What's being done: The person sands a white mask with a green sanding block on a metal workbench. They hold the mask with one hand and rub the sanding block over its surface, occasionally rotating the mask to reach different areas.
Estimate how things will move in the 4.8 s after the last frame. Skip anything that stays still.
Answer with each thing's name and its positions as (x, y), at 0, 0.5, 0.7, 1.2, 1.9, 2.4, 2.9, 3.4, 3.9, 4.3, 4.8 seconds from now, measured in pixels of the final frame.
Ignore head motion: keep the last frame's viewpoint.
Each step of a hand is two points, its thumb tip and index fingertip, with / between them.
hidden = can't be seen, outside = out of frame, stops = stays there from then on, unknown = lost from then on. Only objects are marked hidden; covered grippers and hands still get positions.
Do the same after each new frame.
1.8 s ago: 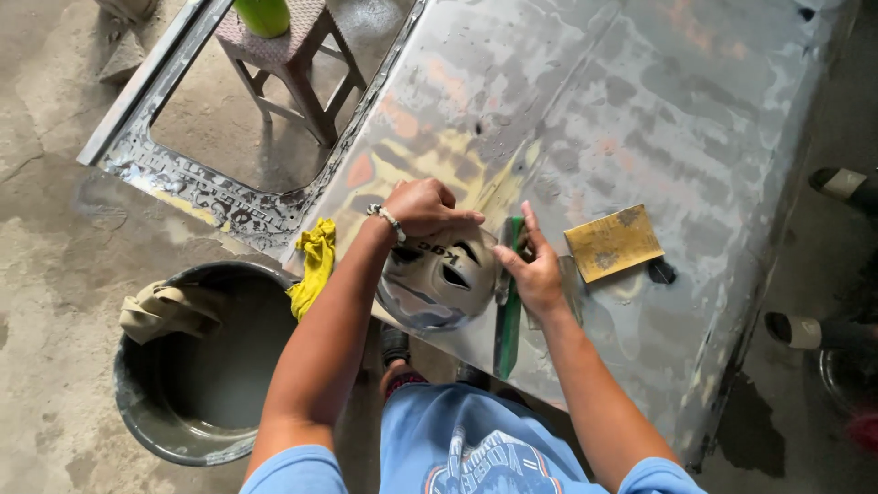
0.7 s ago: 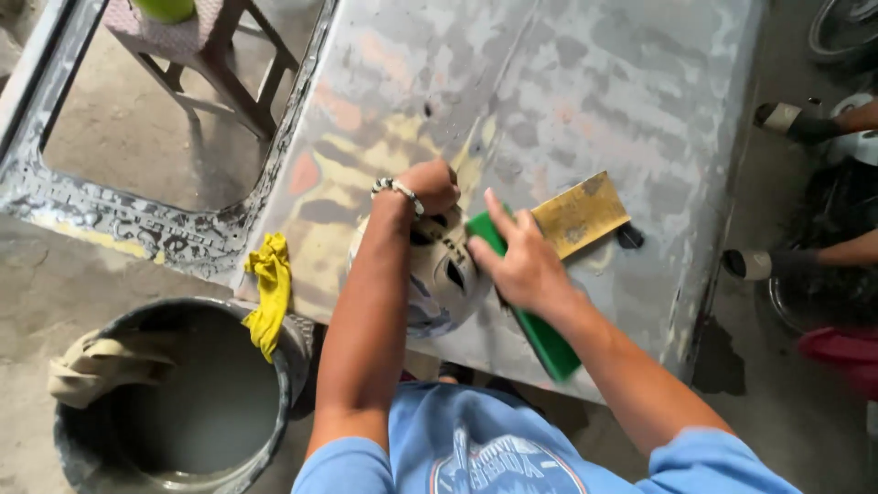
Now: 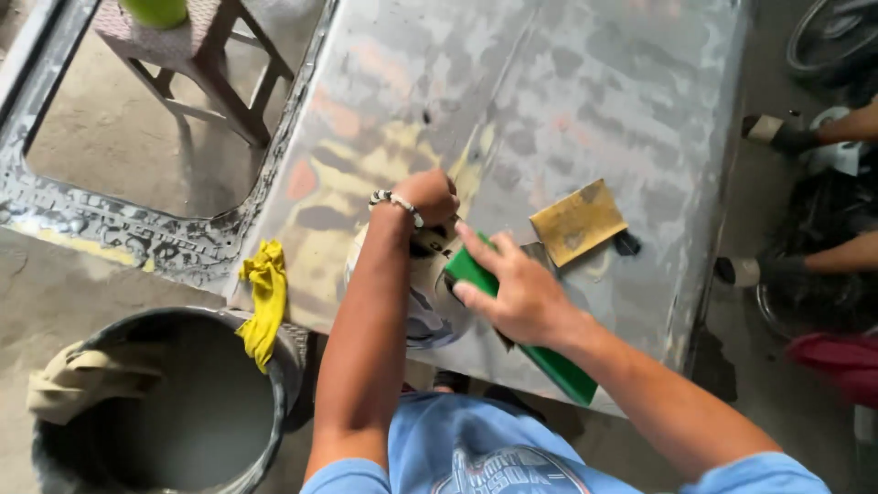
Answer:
off-white vented helmet-like mask: (420, 281) (422, 274) (426, 282) (419, 273) (419, 269) (414, 280) (405, 274) (418, 275) (414, 269) (428, 277) (431, 253)
green sanding block with sandpaper: (519, 318) (514, 306) (517, 332) (507, 328) (487, 256) (492, 289) (492, 330) (491, 268) (497, 270) (517, 311) (518, 299)
right hand: (460, 292)/(461, 226) (468, 279)/(474, 218) (474, 308)/(490, 242) (473, 285)/(499, 229) (453, 206)/(483, 149) (458, 254)/(484, 199) (453, 302)/(477, 243) (457, 220)/(483, 167) (458, 218)/(480, 169) (476, 260)/(502, 203) (474, 247)/(499, 191)

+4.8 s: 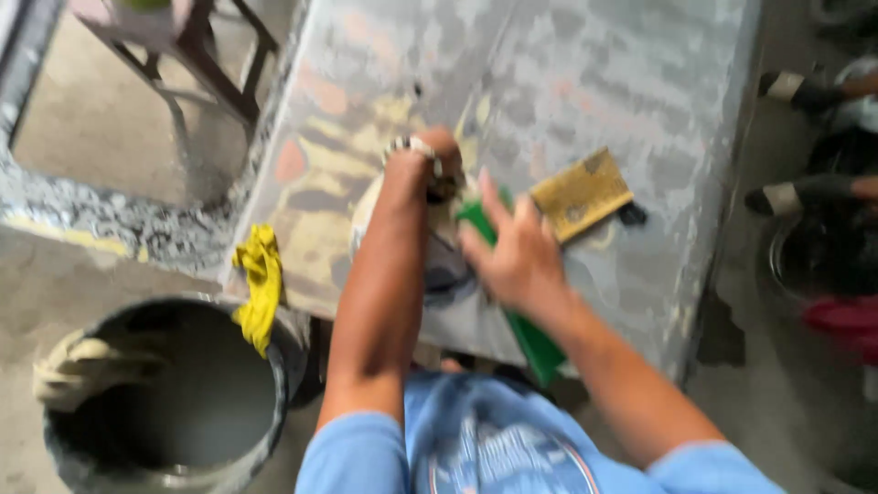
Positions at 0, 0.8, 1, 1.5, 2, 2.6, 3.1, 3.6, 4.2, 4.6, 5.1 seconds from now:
off-white vented helmet-like mask: (425, 239) (435, 235) (431, 237) (414, 230) (422, 244) (416, 257) (414, 248) (405, 242) (394, 243) (373, 266) (373, 270)
green sanding block with sandpaper: (510, 288) (547, 275) (548, 280) (532, 266) (528, 266) (501, 311) (490, 299) (468, 311) (502, 275) (493, 322) (490, 330)
left hand: (443, 196)/(442, 191) (467, 192)/(467, 184) (474, 197)/(473, 190) (456, 187)/(455, 181) (449, 200)/(446, 195) (437, 174)/(432, 172) (428, 174)/(420, 175) (403, 153)/(392, 157) (371, 159)/(368, 179) (366, 185)/(358, 191) (396, 208)/(372, 206)
right hand: (463, 236)/(488, 174) (505, 214)/(528, 168) (512, 220)/(536, 177) (491, 208)/(515, 161) (485, 210)/(506, 163) (446, 270)/(460, 204) (442, 266)/(461, 201) (425, 274)/(447, 208) (481, 210)/(492, 175) (467, 277)/(460, 215) (446, 304)/(431, 228)

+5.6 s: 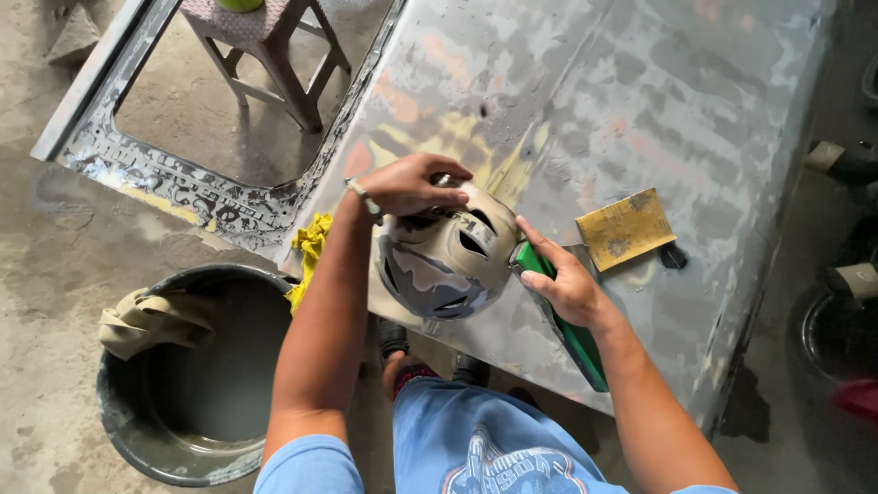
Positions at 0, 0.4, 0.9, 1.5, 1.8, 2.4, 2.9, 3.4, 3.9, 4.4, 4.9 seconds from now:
off-white vented helmet-like mask: (446, 252) (444, 252) (450, 252) (458, 266) (470, 243) (505, 246) (514, 233) (528, 231) (527, 234) (523, 233) (532, 219)
green sanding block with sandpaper: (560, 314) (559, 305) (556, 306) (557, 307) (561, 290) (582, 251) (596, 246) (606, 280) (610, 265) (621, 271) (641, 250)
left hand: (465, 201)/(467, 178) (464, 224)/(460, 180) (464, 238)/(462, 180) (451, 241)/(405, 222) (452, 256)/(434, 265) (505, 203)/(490, 172) (550, 183)/(545, 184) (571, 182)/(536, 184) (575, 183)/(536, 182) (568, 198)/(541, 193) (587, 175)/(558, 183)
right hand: (525, 281)/(520, 219) (527, 264)/(518, 215) (536, 253)/(529, 211) (529, 259)/(549, 212) (535, 245)/(564, 195) (566, 195)/(579, 154) (582, 182)/(616, 151) (595, 222)/(632, 189) (596, 209)/(633, 174) (575, 230)/(600, 174) (600, 198)/(635, 148)

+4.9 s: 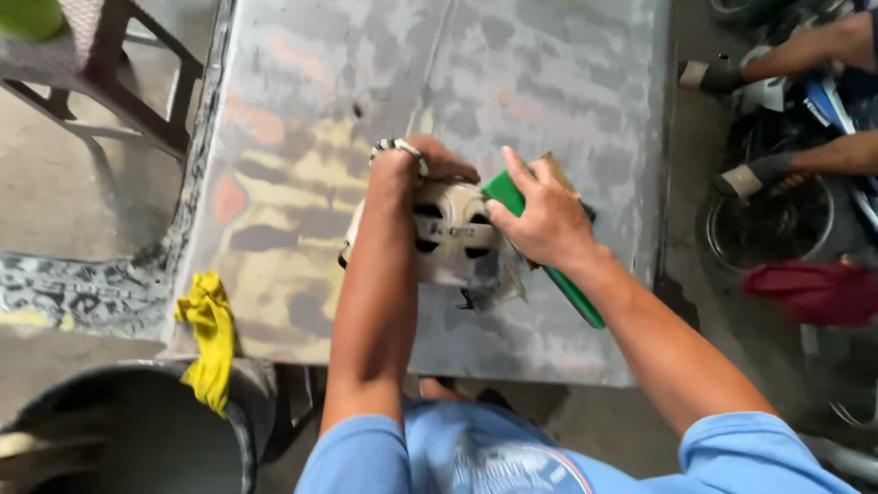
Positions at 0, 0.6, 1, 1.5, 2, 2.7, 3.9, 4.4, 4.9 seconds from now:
off-white vented helmet-like mask: (436, 236) (433, 251) (431, 266) (436, 252) (436, 260) (430, 261) (435, 255) (437, 252) (432, 263)
green sanding block with sandpaper: (543, 248) (534, 281) (529, 297) (536, 264) (537, 269) (516, 283) (536, 274) (548, 258) (523, 271)
left hand: (476, 179)/(453, 192) (474, 197)/(452, 193) (474, 197)/(450, 201) (468, 225)/(450, 224) (470, 195)/(456, 201) (477, 164)/(449, 177) (472, 198)/(441, 205) (473, 196)/(449, 199) (463, 203)/(431, 207)
right hand: (489, 207)/(510, 146) (478, 258)/(489, 188) (466, 279)/(472, 209) (482, 228)/(494, 170) (478, 236)/(497, 170) (455, 273)/(459, 202) (477, 238)/(490, 180) (491, 218)/(507, 161) (478, 252)/(498, 179)

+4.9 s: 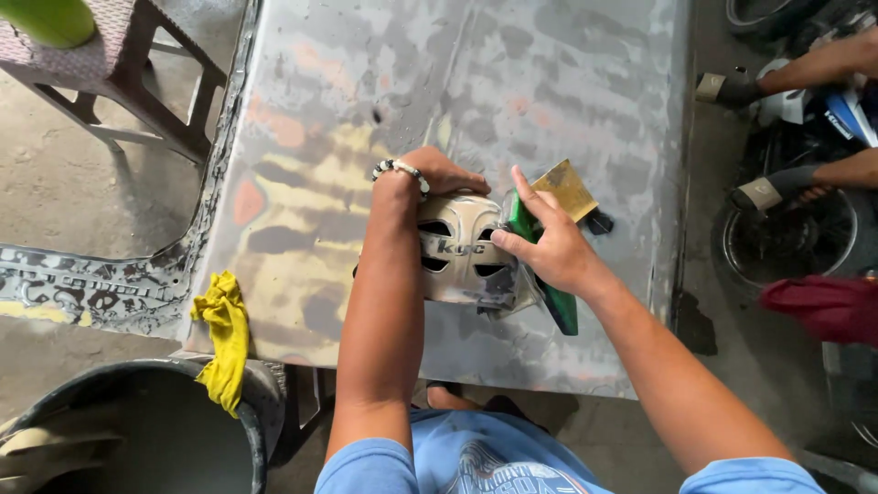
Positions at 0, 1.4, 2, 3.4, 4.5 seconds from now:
green sanding block with sandpaper: (540, 262) (539, 242) (547, 249) (571, 233) (552, 291)
left hand: (481, 191)/(448, 194) (511, 188)/(535, 137) (513, 209)/(536, 155) (527, 180)/(563, 137) (496, 197)/(475, 195)
right hand: (495, 241)/(518, 168) (547, 179)/(540, 142) (542, 188)/(509, 188) (567, 150)/(524, 174) (513, 253)/(529, 199)

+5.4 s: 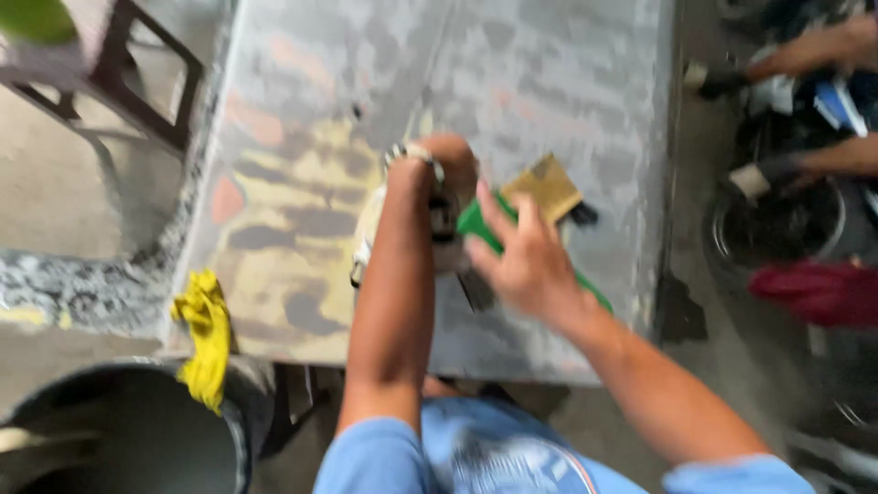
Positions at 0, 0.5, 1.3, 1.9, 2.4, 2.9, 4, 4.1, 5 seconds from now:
off-white vented helmet-like mask: (423, 228) (432, 218) (437, 239) (436, 233) (439, 232) stops
green sanding block with sandpaper: (531, 258) (526, 248) (542, 260) (542, 254) (552, 265) (552, 246) (547, 267) (555, 255) (554, 247)
left hand: (461, 182)/(453, 182) (480, 170)/(456, 178) (482, 170)/(459, 175) (473, 175)/(465, 169) (463, 176)/(461, 170) (473, 169)/(463, 169) (471, 189)/(470, 178) (477, 171)/(470, 164) (473, 189)/(463, 172)
right hand: (471, 247)/(483, 186) (481, 209)/(501, 152) (496, 208)/(520, 164) (498, 209)/(522, 157) (525, 208)/(526, 167) (510, 206)/(524, 158) (505, 222)/(520, 173) (512, 210)/(532, 162) (513, 194)/(531, 156)

